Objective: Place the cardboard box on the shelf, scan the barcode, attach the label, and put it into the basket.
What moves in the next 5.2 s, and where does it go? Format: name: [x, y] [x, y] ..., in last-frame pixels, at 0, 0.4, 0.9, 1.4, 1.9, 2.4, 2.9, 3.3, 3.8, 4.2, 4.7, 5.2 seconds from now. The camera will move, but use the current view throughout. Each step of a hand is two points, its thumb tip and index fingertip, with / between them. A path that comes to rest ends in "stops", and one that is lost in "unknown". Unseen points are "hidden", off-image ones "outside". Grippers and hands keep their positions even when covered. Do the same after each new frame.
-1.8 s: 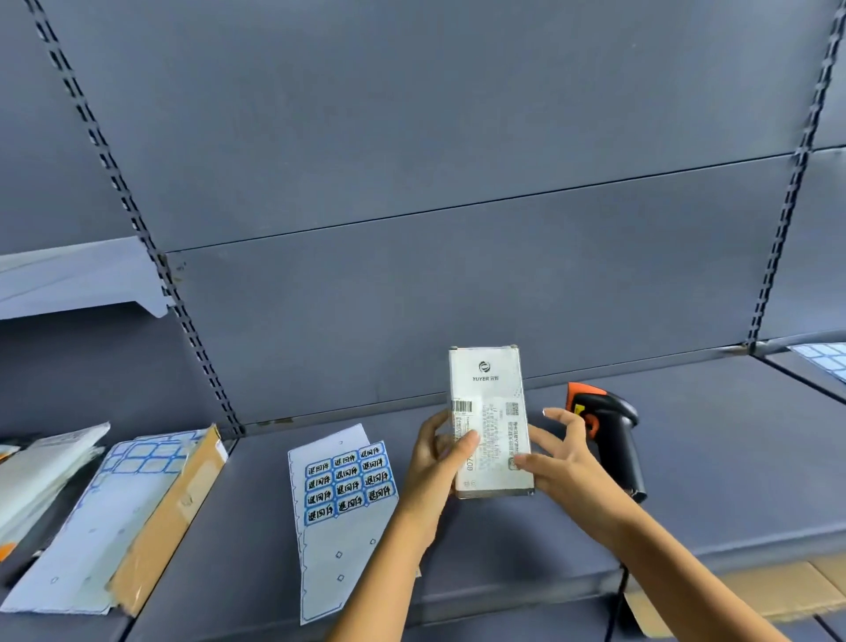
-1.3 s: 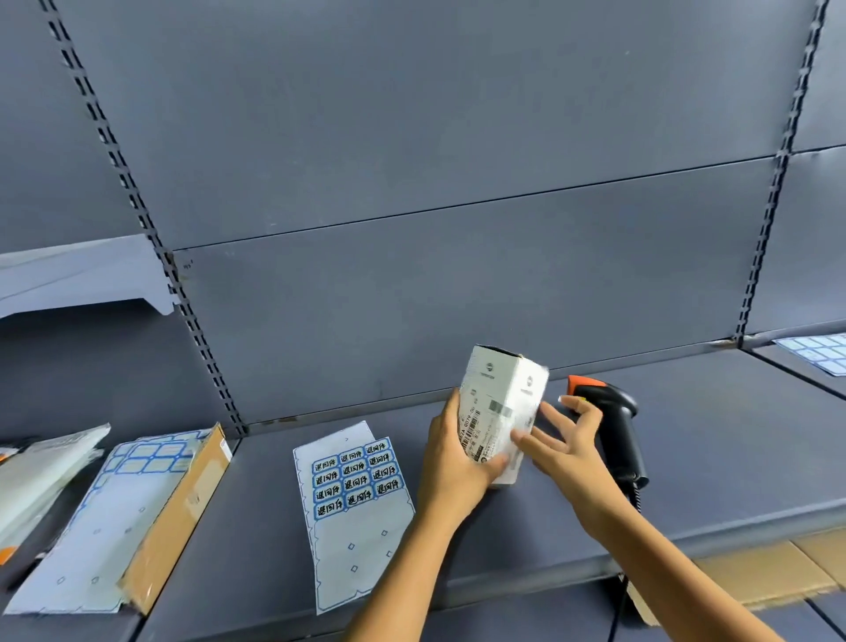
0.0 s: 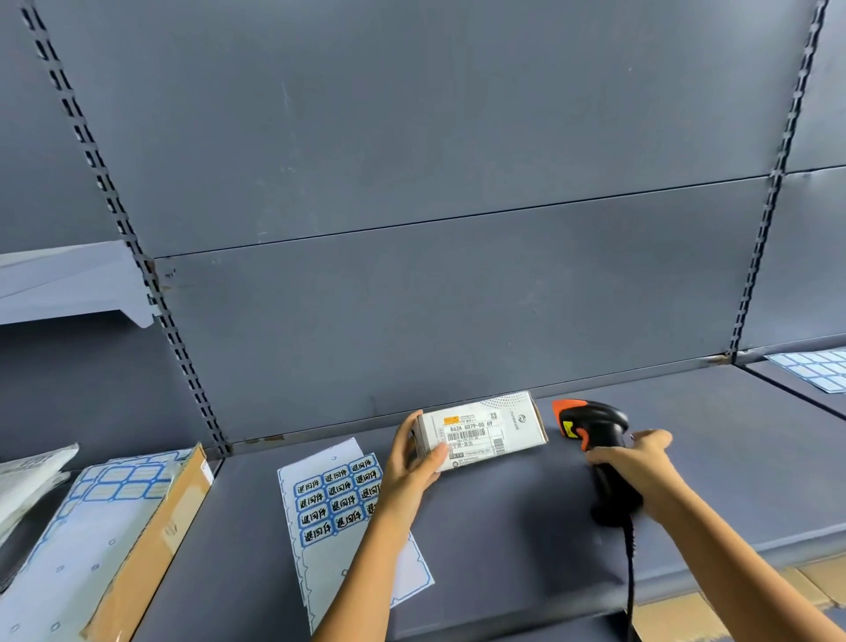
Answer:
black and orange barcode scanner: [604, 454] [577, 465] [532, 496] [539, 494] [537, 497] [540, 493] [531, 488] [537, 489] [582, 466] [601, 456] [613, 455] [615, 455]
left hand: [445, 450]/[430, 415] [447, 433]/[432, 403] [455, 436]/[435, 405] [453, 437]/[434, 405] [453, 436]/[437, 406] [453, 437]/[433, 406] [454, 436]/[433, 404] [451, 437]/[433, 405] [453, 436]/[435, 407] [451, 437]/[436, 406] [454, 437]/[437, 407] [430, 414]/[435, 402]
right hand: [589, 458]/[631, 442] [553, 479]/[590, 441] [520, 516]/[545, 473] [524, 515]/[549, 475] [523, 515]/[547, 479] [524, 511]/[550, 474] [515, 510]/[542, 471] [519, 507]/[547, 474] [556, 473]/[597, 447] [578, 447]/[608, 440] [597, 440]/[638, 429] [512, 450]/[541, 373]

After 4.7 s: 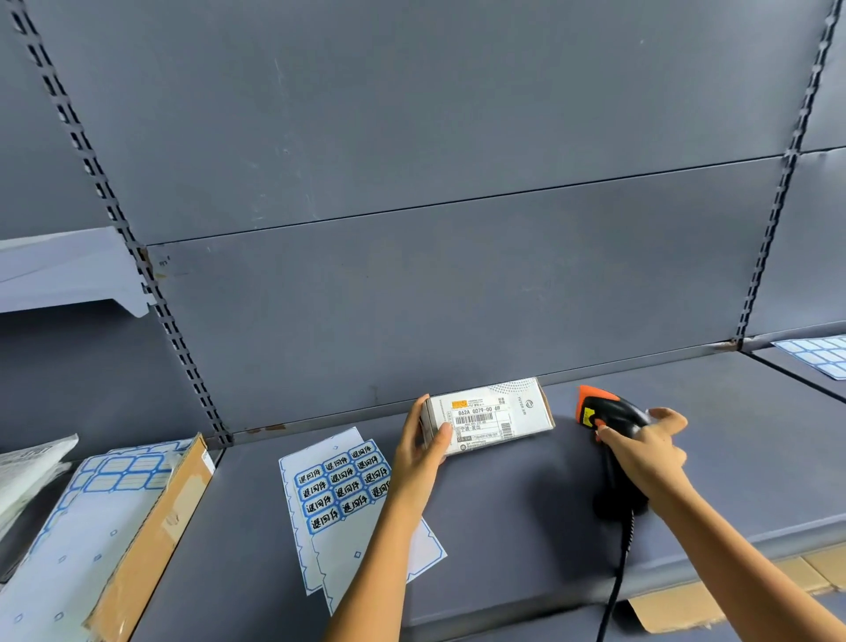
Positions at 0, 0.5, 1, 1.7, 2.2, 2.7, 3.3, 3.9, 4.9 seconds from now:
small white cardboard box: [488, 416] [489, 410] [487, 433] stops
left hand: [457, 426]/[439, 395] [432, 403]/[437, 391] [398, 497]/[377, 453] [400, 495]/[379, 450] [403, 495]/[394, 481] [395, 490]/[391, 492] [403, 480]/[405, 483] [398, 484]/[398, 490] [396, 483]/[398, 491]
right hand: [602, 428]/[644, 417] [516, 439]/[546, 361] [503, 444]/[540, 386] [416, 493]/[419, 457] [418, 484]/[434, 453] stops

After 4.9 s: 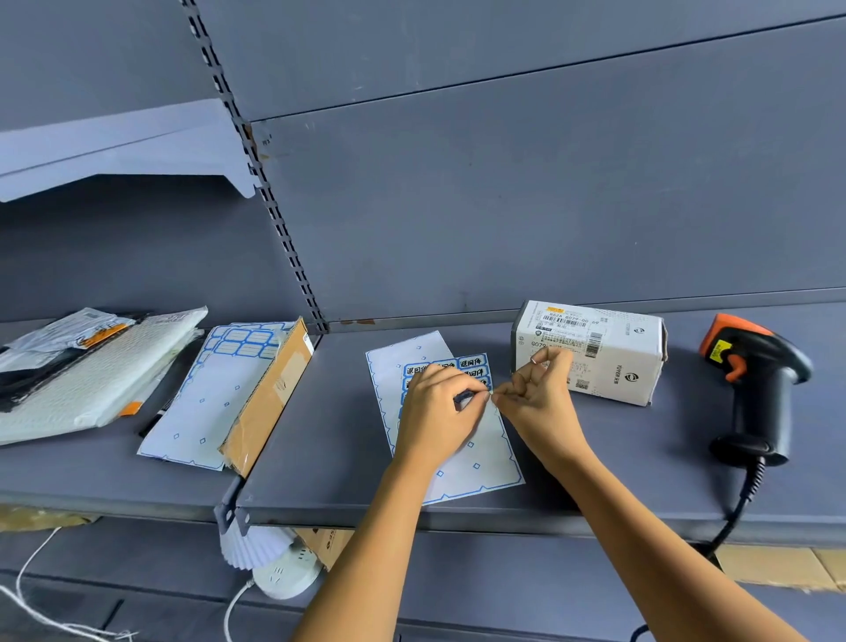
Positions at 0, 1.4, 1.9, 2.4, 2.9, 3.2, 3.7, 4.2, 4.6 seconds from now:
blue-bordered label sticker: hidden hidden hidden hidden hidden hidden [466, 384] [459, 376] [449, 373]
left hand: [482, 387]/[482, 394] [484, 387]/[482, 397] [479, 387]/[479, 400] [466, 378]/[471, 388] [480, 382]/[479, 394] [474, 378]/[474, 389] [471, 376]/[469, 384] [448, 368]/[454, 376] [435, 359]/[442, 366]
right hand: [500, 392]/[528, 366] [498, 391]/[526, 364] [494, 390]/[525, 364] [495, 390]/[524, 363] [492, 392]/[524, 365] [494, 391]/[524, 365] [504, 396]/[513, 368] [508, 395]/[511, 369] [502, 397]/[507, 372]

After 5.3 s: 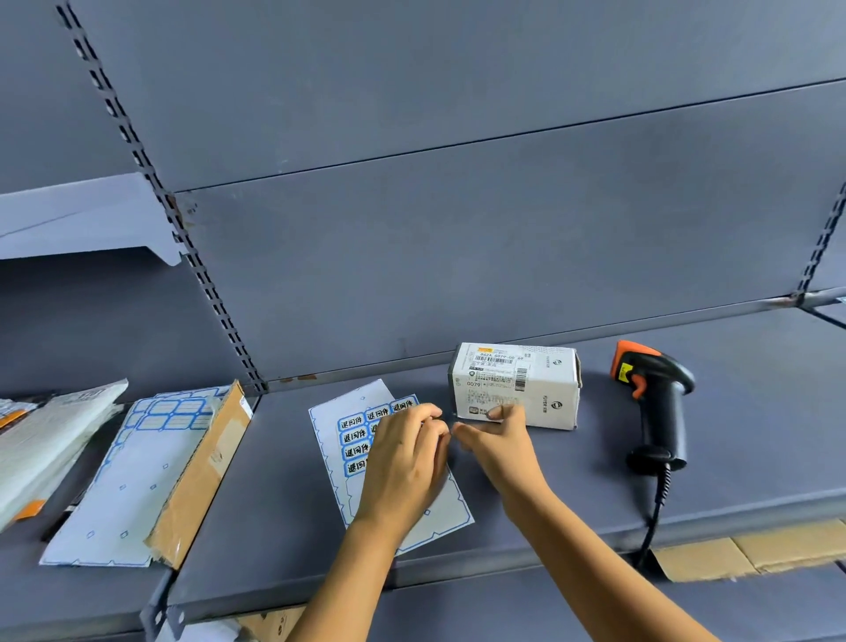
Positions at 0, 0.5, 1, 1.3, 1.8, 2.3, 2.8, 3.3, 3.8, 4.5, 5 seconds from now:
small white cardboard box: [516, 385] [516, 385] [518, 382] [498, 391] [483, 404] [489, 406] stops
blue-bordered label sticker: [449, 422] [501, 418] [547, 430] [549, 426] [548, 412] [539, 403] [534, 403] stops
left hand: [443, 428]/[440, 429] [430, 424]/[424, 412] [514, 385]/[510, 331] [495, 376]/[492, 351] [476, 386]/[481, 376] [520, 384]/[493, 359] [526, 388]/[496, 364] [524, 389]/[496, 363] [525, 389]/[495, 362] [525, 388]/[496, 363] [518, 377]/[497, 362]
right hand: [450, 429]/[483, 418] [520, 423]/[551, 408] [562, 432]/[595, 419] [565, 430]/[598, 417] [566, 414]/[602, 404] [558, 404]/[589, 394] [553, 402]/[585, 392] [556, 400]/[584, 390] [529, 404]/[565, 380] [540, 402]/[564, 382] [517, 432]/[538, 385]

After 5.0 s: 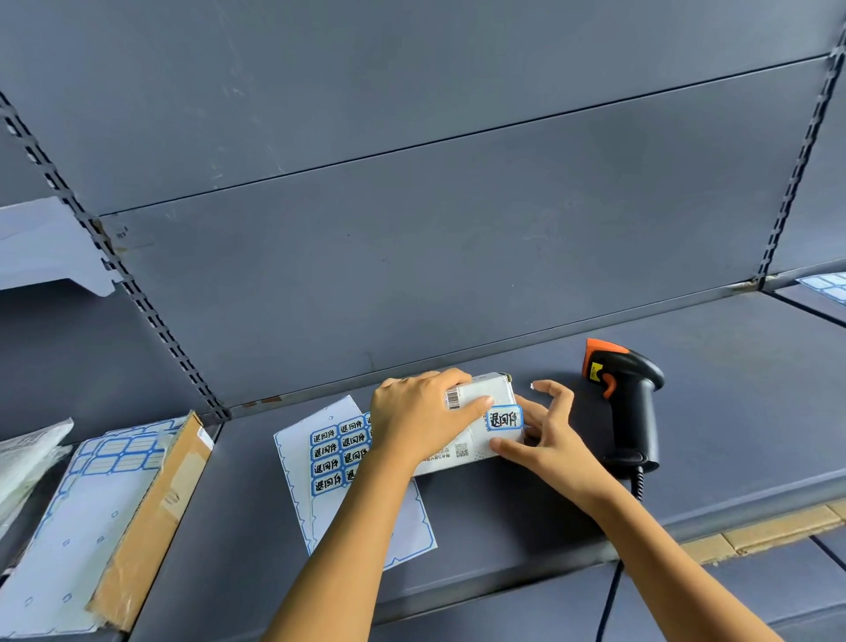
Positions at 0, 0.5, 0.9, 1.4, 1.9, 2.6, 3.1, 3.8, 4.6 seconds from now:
small white cardboard box: [456, 425] [456, 436] [545, 424] outside hidden hidden hidden hidden outside
blue-bordered label sticker: [504, 418] [506, 439] [625, 440] outside hidden hidden hidden hidden outside
left hand: [485, 388]/[465, 372] [413, 384]/[425, 375] [384, 465]/[411, 472] outside outside unknown
right hand: [490, 444]/[509, 392] [496, 467]/[530, 402] [597, 474]/[656, 405] outside unknown

